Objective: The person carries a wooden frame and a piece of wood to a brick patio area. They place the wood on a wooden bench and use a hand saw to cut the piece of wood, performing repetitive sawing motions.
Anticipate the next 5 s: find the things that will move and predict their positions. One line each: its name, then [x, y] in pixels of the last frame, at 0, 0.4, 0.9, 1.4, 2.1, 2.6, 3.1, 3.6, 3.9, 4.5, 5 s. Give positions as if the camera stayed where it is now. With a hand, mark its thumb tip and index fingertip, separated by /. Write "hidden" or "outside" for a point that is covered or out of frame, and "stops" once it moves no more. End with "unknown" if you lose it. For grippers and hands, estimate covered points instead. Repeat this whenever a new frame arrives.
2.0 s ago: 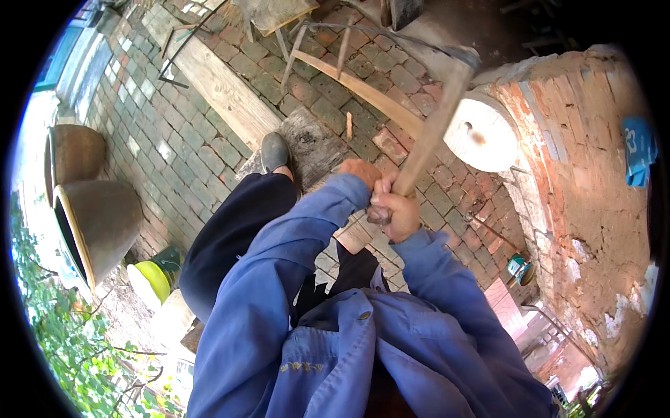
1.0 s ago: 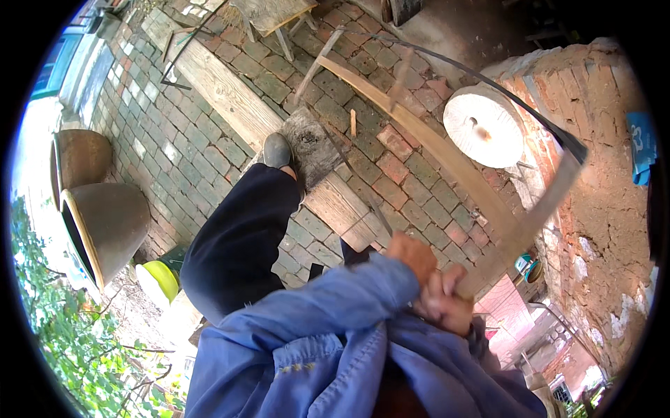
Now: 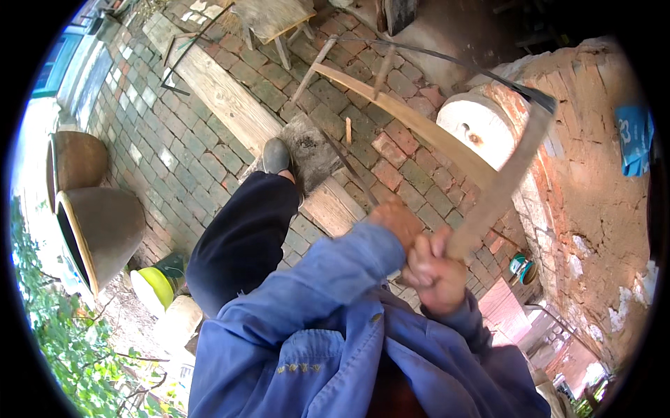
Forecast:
wooden frame saw: [424, 127] [410, 114] [389, 106] [385, 103] [375, 104] [402, 117] [410, 123] [371, 101] [408, 130] [430, 151] [389, 120]
left hand: [400, 232]/[395, 227] [390, 218]/[389, 214] [378, 205]/[375, 200] [378, 199]/[376, 195] [371, 198]/[366, 190] [398, 222]/[394, 218] [408, 238]/[403, 235] [374, 193]/[372, 193] [403, 238]/[397, 235] [409, 259]/[403, 253] [378, 215]/[373, 204]
right hand: [423, 256]/[438, 245] [409, 241]/[425, 228] [389, 222]/[402, 214] [388, 216]/[402, 207] [370, 207]/[381, 199] [407, 247]/[424, 236] [415, 272]/[433, 258] [376, 206]/[389, 198] [409, 267]/[427, 255] [424, 299]/[444, 285] [379, 230]/[396, 227]

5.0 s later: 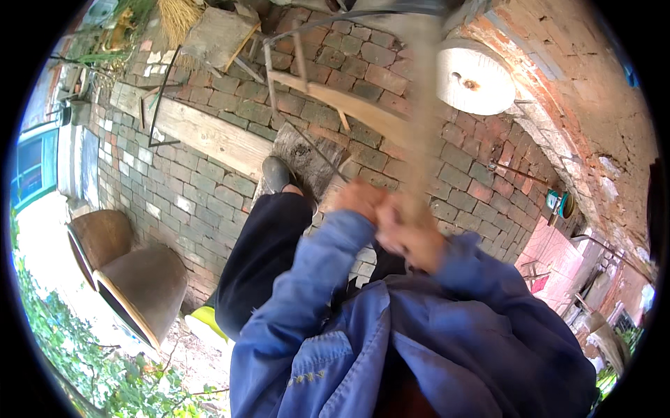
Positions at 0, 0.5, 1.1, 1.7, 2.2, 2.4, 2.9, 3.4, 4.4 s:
wooden frame saw: [361, 111] [322, 86] [327, 80] [308, 85] [343, 103] [297, 101] [360, 108] [416, 134] [314, 93]
left hand: [385, 210]/[378, 199] [303, 206]/[269, 194] [308, 202]/[290, 196] [306, 204]/[300, 197] [304, 205]/[300, 199] [306, 202]/[302, 196] [302, 205]/[295, 201] [305, 203]/[297, 199] [308, 202]/[304, 195]
right hand: [382, 235]/[399, 226] [352, 183]/[362, 173] [354, 193]/[371, 179] [337, 175]/[352, 164] [377, 240]/[389, 232] [338, 198]/[350, 192] [379, 231]/[395, 223] [435, 304]/[459, 290] [346, 166]/[352, 158]

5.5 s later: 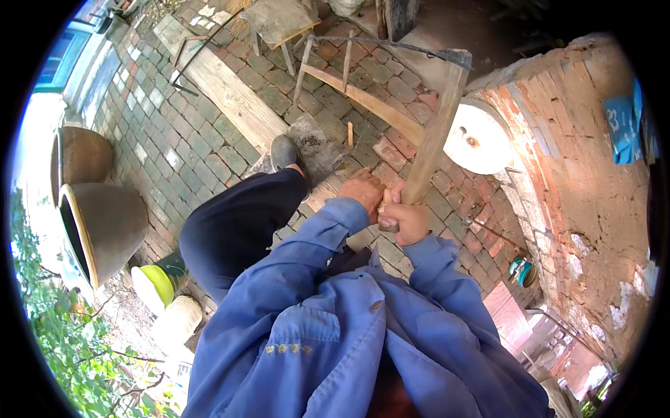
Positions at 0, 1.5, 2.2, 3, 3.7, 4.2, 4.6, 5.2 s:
wooden frame saw: [385, 112] [423, 172] [423, 178] [410, 195] [425, 167] [423, 166] [385, 126] [366, 113]
left hand: [383, 212]/[381, 191] [391, 273]/[387, 269] [398, 281]/[393, 276] [410, 291]/[415, 283] [391, 277]/[390, 264] [395, 269]/[390, 264] [371, 213]/[367, 202] [354, 196]/[351, 187]
right hand: [383, 207]/[398, 200] [393, 283]/[412, 281] [408, 293]/[426, 293] [397, 288]/[402, 285] [400, 294]/[419, 285] [399, 286]/[417, 283] [370, 203]/[384, 204] [352, 184]/[362, 187]

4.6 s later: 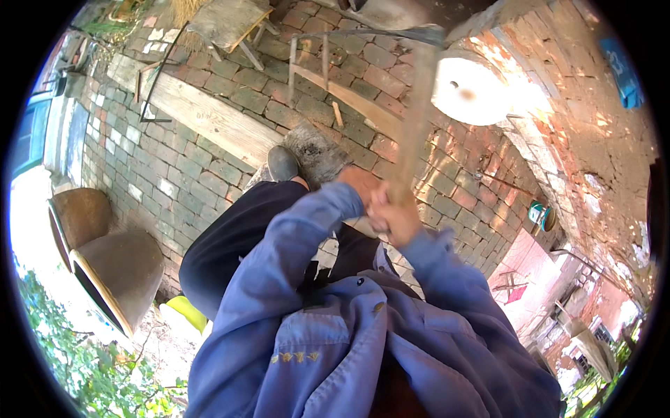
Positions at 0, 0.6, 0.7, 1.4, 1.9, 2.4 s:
wooden frame saw: [366, 110] [342, 98] [340, 99] [345, 113] [388, 146] [424, 180]
left hand: [376, 207]/[369, 195] [354, 191]/[348, 181] [353, 190]/[347, 180] [362, 207]/[353, 198] [393, 246]/[382, 234] [428, 294]/[422, 288]
right hand: [372, 205]/[387, 202] [347, 184]/[359, 185] [345, 182]/[358, 182] [357, 207]/[368, 208] [392, 245]/[402, 245] [444, 316]/[454, 314]

